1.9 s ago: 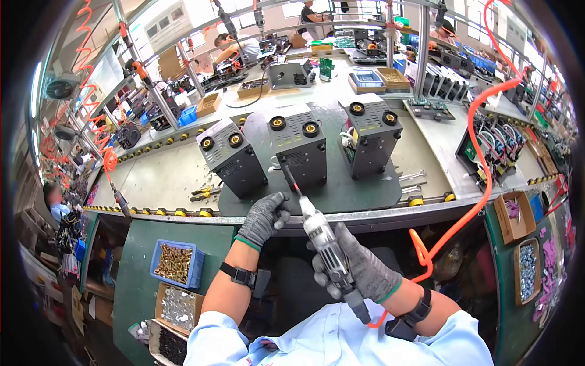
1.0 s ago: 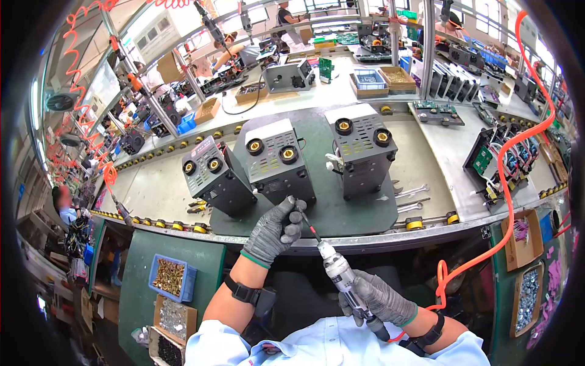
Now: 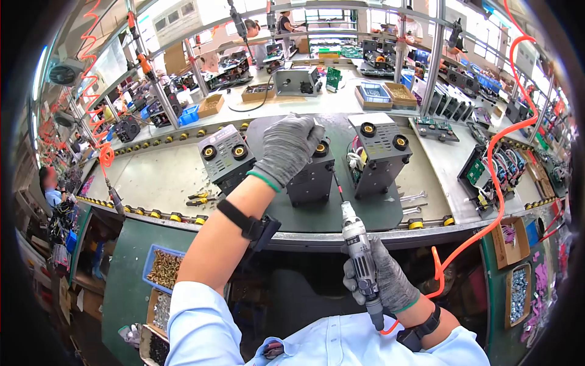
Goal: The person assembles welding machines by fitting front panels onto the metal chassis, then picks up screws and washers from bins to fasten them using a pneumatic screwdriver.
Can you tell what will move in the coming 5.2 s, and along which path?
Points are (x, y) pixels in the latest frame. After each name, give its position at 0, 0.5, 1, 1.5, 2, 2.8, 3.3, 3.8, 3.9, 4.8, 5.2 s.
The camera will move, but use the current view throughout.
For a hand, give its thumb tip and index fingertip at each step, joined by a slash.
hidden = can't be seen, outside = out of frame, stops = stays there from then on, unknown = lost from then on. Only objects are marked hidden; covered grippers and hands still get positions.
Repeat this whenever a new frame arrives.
silver pneumatic screwdriver: (361, 256) (355, 255) (356, 252) (355, 248) (362, 244) (323, 260) (298, 260) (292, 259) (283, 257) (264, 245) (256, 246)
left hand: (320, 130)/(309, 130) (328, 136)/(314, 140) (325, 138)/(312, 138) (325, 136)/(313, 136) (314, 146)/(304, 147) (260, 200)/(268, 203) (245, 201)/(257, 208) (233, 196)/(247, 209) (217, 191)/(228, 199) (208, 173)/(212, 183) (208, 174)/(215, 184)
right hand: (384, 238)/(348, 253) (368, 245)/(351, 260) (380, 231)/(338, 250) (377, 222)/(339, 242) (388, 222)/(351, 242) (332, 260)/(321, 264) (306, 254)/(300, 267) (307, 242)/(291, 268) (295, 239)/(279, 263) (269, 234)/(263, 258) (263, 235)/(255, 259)

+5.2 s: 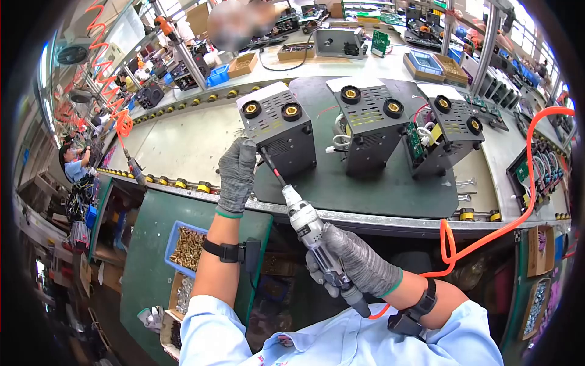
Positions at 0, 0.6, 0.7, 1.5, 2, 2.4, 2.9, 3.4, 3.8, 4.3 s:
silver pneumatic screwdriver: (315, 240) (302, 250) (301, 250) (303, 257) (324, 258) (386, 258) (386, 251) (372, 252) (370, 250) (380, 251)
left hand: (248, 140)/(255, 152) (252, 141)/(260, 145) (252, 142)/(260, 144) (250, 138)/(262, 142) (252, 172)/(250, 169) (291, 195)/(293, 185) (309, 176)/(311, 179) (303, 171)/(310, 173) (300, 167)/(311, 180) (316, 167)/(315, 186)
right hand: (329, 229)/(310, 253) (319, 231)/(283, 246) (320, 228)/(283, 245) (318, 218)/(291, 251) (345, 218)/(310, 254) (398, 236)/(376, 266) (403, 238)/(379, 263) (388, 246)/(366, 261) (394, 242)/(366, 261) (389, 252)/(368, 255)

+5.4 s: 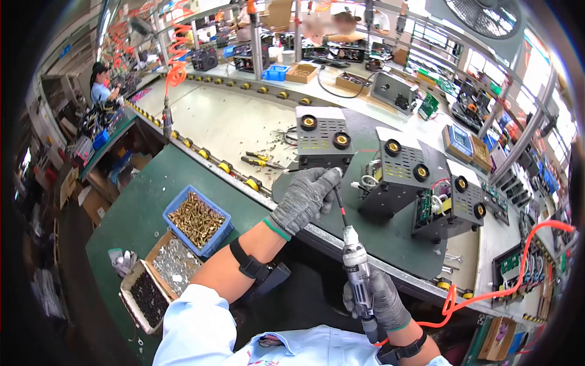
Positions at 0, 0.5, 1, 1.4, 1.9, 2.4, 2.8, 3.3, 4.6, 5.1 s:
silver pneumatic screwdriver: (358, 274) (361, 272) (370, 272) (372, 257) (364, 249) (363, 249) (363, 248) (364, 250) (360, 245) (356, 244)
black welding machine chassis: (324, 145) (324, 145) (324, 145) (324, 145) (324, 156) stops
left hand: (338, 170)/(337, 188) (331, 168)/(336, 182) (338, 171)/(336, 187) (330, 160)/(328, 181) (347, 121)/(337, 120) (346, 127)/(334, 127) (345, 132)/(337, 132) (344, 133)/(337, 131) (327, 111)/(326, 112) (334, 123)/(333, 123)
right hand: (370, 274)/(348, 271) (389, 264)/(345, 271) (390, 267)/(363, 271) (394, 245)/(362, 258) (385, 237)/(355, 248) (384, 238)/(354, 248) (388, 233)/(353, 245) (390, 232)/(348, 238) (386, 234)/(341, 238) (382, 236)/(341, 234)

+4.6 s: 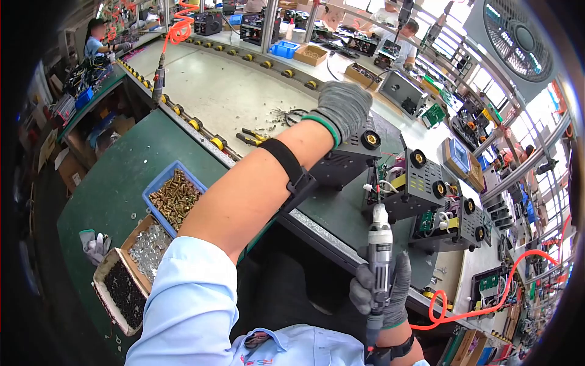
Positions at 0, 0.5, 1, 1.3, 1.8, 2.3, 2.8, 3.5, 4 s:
silver pneumatic screwdriver: (380, 259) (376, 258) (378, 258) (379, 257) (379, 259) (377, 264) (375, 261) (447, 308) (442, 292)
black welding machine chassis: (347, 151) (346, 153) (345, 154) (343, 154) (340, 153) (340, 153) (344, 146) (350, 192) (336, 145)
left hand: (358, 105)/(354, 104) (364, 119)/(361, 118) (364, 118)/(361, 116) (362, 118)/(359, 117) (280, 163)/(284, 152) (112, 252)/(101, 240) (357, 129)/(322, 118) (362, 235)/(342, 175) (319, 175)/(302, 156)
right hand: (408, 251)/(361, 249) (403, 252)/(362, 246) (402, 250)/(362, 245) (405, 248)/(364, 245) (404, 248)/(367, 245) (403, 246)/(367, 248) (400, 249)/(361, 247) (457, 324)/(429, 317) (457, 287)/(444, 273)

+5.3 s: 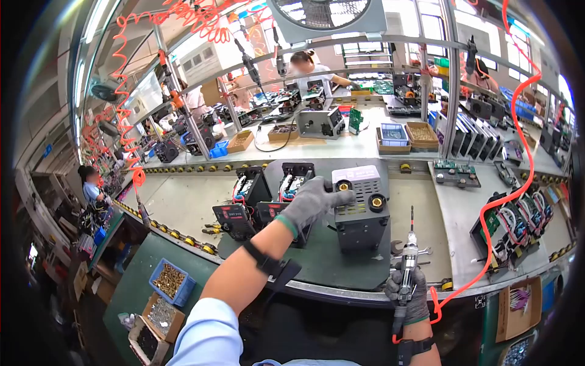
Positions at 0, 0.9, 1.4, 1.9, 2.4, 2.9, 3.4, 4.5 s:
silver pneumatic screwdriver: (408, 272) (423, 297) (408, 233) (424, 278) (420, 285) (420, 281) (418, 286) (416, 291)
black welding machine chassis: (360, 209) (382, 248) (362, 218) stops
left hand: (347, 192)/(332, 192) (335, 230)/(325, 228) (321, 222)/(320, 215) (174, 276)/(168, 268) (174, 284)/(174, 278) (142, 263)/(152, 264) (166, 277)/(159, 270) (126, 275)/(132, 278)
right hand: (421, 267)/(400, 264) (427, 299)/(421, 289) (412, 217)/(403, 221) (419, 270)/(420, 254) (409, 277)/(422, 257) (411, 272)/(418, 258) stops

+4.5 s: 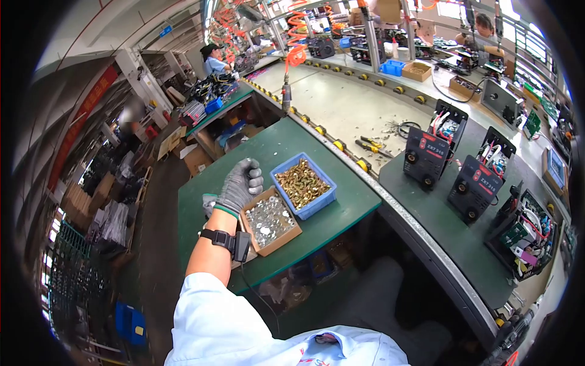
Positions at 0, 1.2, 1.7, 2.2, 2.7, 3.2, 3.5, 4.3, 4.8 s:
silver pneumatic screwdriver: (512, 339) (519, 330) (521, 326) (519, 326) (513, 336) (520, 325) (523, 328) (455, 331) (460, 331)
few silver washers: hidden (246, 214) (250, 216) hidden hidden hidden hidden (467, 244) (467, 244)
left hand: (247, 159)/(255, 165) (238, 200)/(245, 209) (247, 210)/(250, 219) (251, 215)/(251, 217) (272, 194)/(274, 198) (469, 242)/(469, 238) (475, 238)/(479, 231) (464, 233)/(462, 222) (487, 243)/(478, 254)
right hand: (524, 321)/(531, 309) (518, 317)/(534, 306) (516, 316)/(526, 306) (518, 317)/(532, 304) (510, 318)/(526, 309) (533, 322)/(522, 313) unknown

